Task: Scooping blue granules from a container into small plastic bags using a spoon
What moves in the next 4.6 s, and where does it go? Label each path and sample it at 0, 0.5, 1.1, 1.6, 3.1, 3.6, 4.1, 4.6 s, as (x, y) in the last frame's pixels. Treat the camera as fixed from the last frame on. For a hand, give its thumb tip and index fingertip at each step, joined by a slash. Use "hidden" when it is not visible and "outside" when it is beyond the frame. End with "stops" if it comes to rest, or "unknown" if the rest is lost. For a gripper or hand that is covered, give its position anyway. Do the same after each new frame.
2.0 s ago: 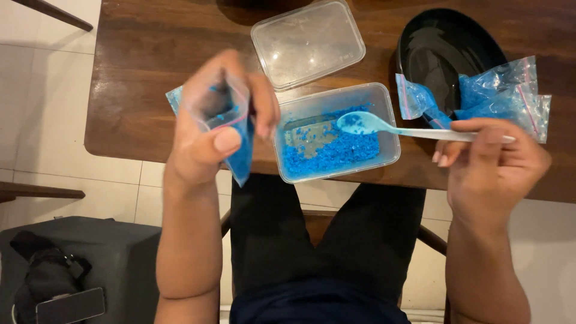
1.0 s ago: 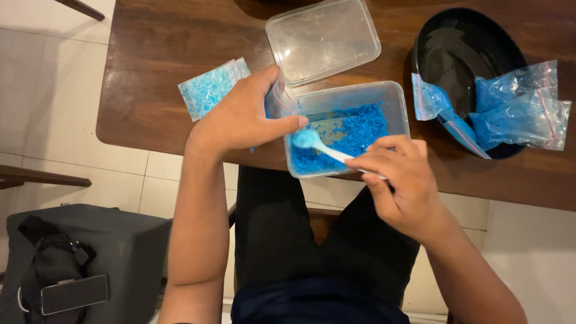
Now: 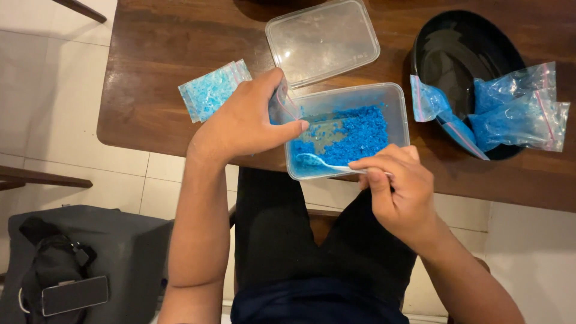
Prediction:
white plastic spoon: (342, 168) (349, 142) (349, 143) (344, 165) (352, 154) (366, 147) (410, 138) (371, 144)
small zip bag: (283, 106) (285, 104) (260, 104) (283, 140) (264, 137) (262, 146) (300, 110) (313, 118)
left hand: (305, 127)/(278, 108) (306, 127)/(278, 109) (285, 119)/(266, 103) (321, 181)/(292, 105) (298, 163)/(260, 120) (294, 170)/(256, 144) (348, 147)/(292, 118) (306, 116)/(299, 101)
right hand: (373, 166)/(354, 168) (372, 163)/(357, 153) (378, 160)/(360, 152) (370, 172)/(360, 174) (381, 153)/(370, 158) (407, 152)/(390, 152) (476, 147)/(443, 142) (398, 134)/(404, 120)

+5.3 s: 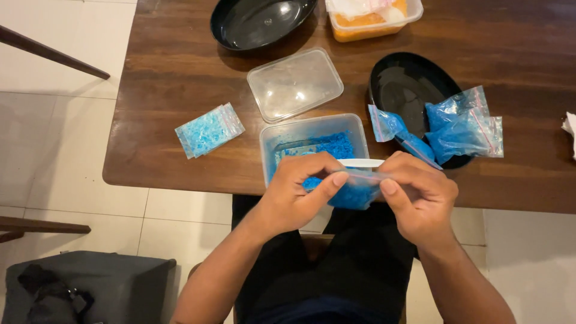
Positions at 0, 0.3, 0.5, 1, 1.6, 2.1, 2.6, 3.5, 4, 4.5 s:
white plastic spoon: (347, 163) (347, 163) (347, 163) (347, 163) (347, 163) (347, 163) (347, 163) (332, 168) stops
clear container of blue granules: (314, 148) (314, 148) (314, 148) (314, 148) (314, 148) (314, 148) (314, 148) (314, 148) (313, 152) (323, 162)
small zip bag: (353, 190) (355, 197) (348, 200) (386, 162) (421, 130) stops
small zip bag: (210, 131) (210, 131) (210, 131) (210, 131) (210, 131) (222, 123) (191, 120) (251, 154) (259, 170) (267, 183)
left hand: (346, 172)/(343, 188) (351, 180)/(351, 190) (350, 184)/(350, 191) (325, 185)/(324, 154) (214, 122)/(208, 108) (239, 136)/(214, 109) (219, 124)/(184, 101) (276, 175)/(248, 148) (290, 213)/(262, 133) (306, 197)/(276, 146)
right hand: (380, 180)/(372, 187) (381, 188)/(373, 196) (371, 192)/(366, 196) (419, 152)/(416, 165) (496, 114)/(484, 122) (524, 126)/(509, 122) (518, 130)/(504, 124) (347, 171)/(353, 161) (340, 177)/(348, 168) (349, 172)/(353, 172)

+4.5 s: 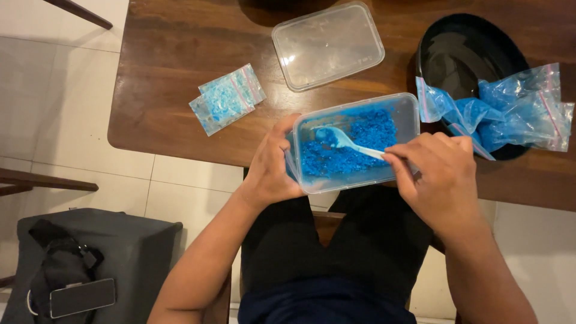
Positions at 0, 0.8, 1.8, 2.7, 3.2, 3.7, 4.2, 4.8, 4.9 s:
white plastic spoon: (362, 149) (368, 146) (377, 160) (366, 167) (366, 150) (376, 141) (384, 138) (448, 135) (448, 138)
clear container of blue granules: (356, 143) (362, 153) (364, 153) (364, 143) (359, 128) stops
small zip bag: (291, 163) (296, 175) (299, 178) (299, 166) (292, 145) (260, 125) (325, 114) (345, 126) (347, 125)
left hand: (332, 182)/(306, 121) (334, 181)/(298, 159) (333, 183)/(296, 166) (335, 182)/(311, 130) (328, 179)/(298, 104) (296, 145)/(262, 107) (360, 144)/(319, 103) (372, 157)/(337, 115) (372, 156)/(341, 118)
right hand: (384, 157)/(388, 157) (396, 154)/(396, 159) (406, 166)/(404, 170) (388, 167)/(382, 160) (399, 144)/(387, 147) (404, 142)/(396, 136) (418, 135)/(407, 132) (516, 134)/(497, 134) (518, 137)/(499, 140)

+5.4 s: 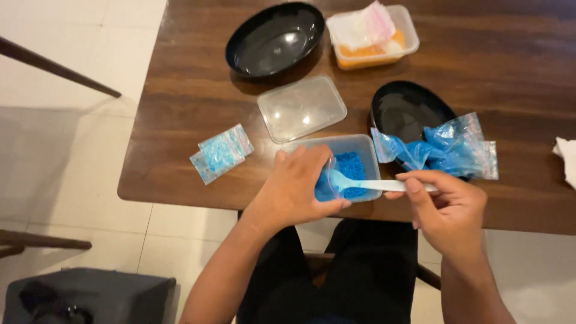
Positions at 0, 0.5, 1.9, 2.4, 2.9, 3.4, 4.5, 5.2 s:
white plastic spoon: (378, 184) (305, 181) (270, 191) (293, 179) (378, 159) (366, 183) (320, 198) (331, 186)
small zip bag: (328, 181) (295, 175) (286, 189) (290, 178) (290, 168) (224, 156) (263, 192) (277, 194)
left hand: (348, 205)/(328, 173) (326, 190)/(303, 165) (319, 205)/(300, 181) (320, 212)/(289, 167) (321, 193)/(284, 158) (256, 163)/(216, 135) (297, 219)/(258, 173) (311, 212)/(278, 178)
right hand: (407, 179)/(400, 175) (308, 186)/(306, 171) (265, 160)/(258, 174) (299, 158)/(288, 154) (437, 143)/(411, 149) (407, 165)/(396, 175) (331, 207)/(324, 204) (346, 184)/(336, 186)

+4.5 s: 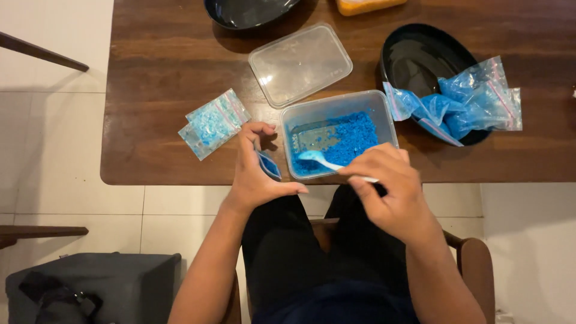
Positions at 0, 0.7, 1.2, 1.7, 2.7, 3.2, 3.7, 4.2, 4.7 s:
white plastic spoon: (337, 167) (349, 152) (331, 182) (368, 181) (358, 186) (348, 173) (345, 161) (347, 153) (350, 152)
clear container of blue granules: (339, 135) (339, 138) (343, 145) (352, 154) (355, 148) (354, 148) (346, 143) (336, 134) (333, 124)
small zip bag: (268, 166) (284, 166) (285, 174) (295, 189) (297, 186) (298, 188) (289, 178) (275, 166) (259, 159)
left hand: (309, 191)/(261, 145) (323, 182)/(284, 148) (327, 179)/(287, 159) (326, 182)/(290, 174) (323, 174)/(296, 174) (334, 181)/(299, 172) (332, 187)/(295, 142) (303, 187)/(277, 141) (289, 169)/(262, 144)
right hand: (351, 176)/(340, 174) (367, 149)/(354, 152) (343, 207)/(334, 196) (395, 188)/(379, 185) (387, 179)/(367, 189) (379, 172)/(356, 177) (375, 162)/(352, 163) (382, 151)/(362, 153) (388, 151)/(369, 150)

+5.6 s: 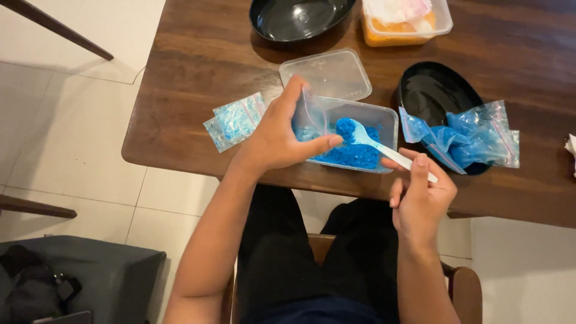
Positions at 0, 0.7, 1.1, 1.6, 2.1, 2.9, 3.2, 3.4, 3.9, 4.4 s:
white plastic spoon: (383, 149) (403, 141) (384, 150) (378, 135) (385, 139) (379, 138) (377, 133) (378, 133) (400, 127) (390, 133)
small zip bag: (311, 115) (332, 126) (341, 130) (333, 127) (331, 129) (333, 133) (334, 134) (337, 136) stops
left hand: (342, 145)/(309, 105) (360, 145)/(326, 117) (362, 154)/(337, 122) (358, 152)/(335, 124) (361, 156)/(340, 127) (362, 160)/(331, 130) (361, 159)/(325, 138) (365, 158)/(327, 141) (364, 164)/(329, 136) (367, 156)/(332, 139)
right hand: (423, 153)/(403, 150) (452, 143)/(419, 146) (410, 139)/(389, 145) (392, 126)/(377, 129) (395, 141)/(390, 133) (410, 134)/(387, 139) (412, 124)/(388, 132) (419, 120)/(396, 130) (460, 110)/(435, 119) (440, 118)/(414, 130)

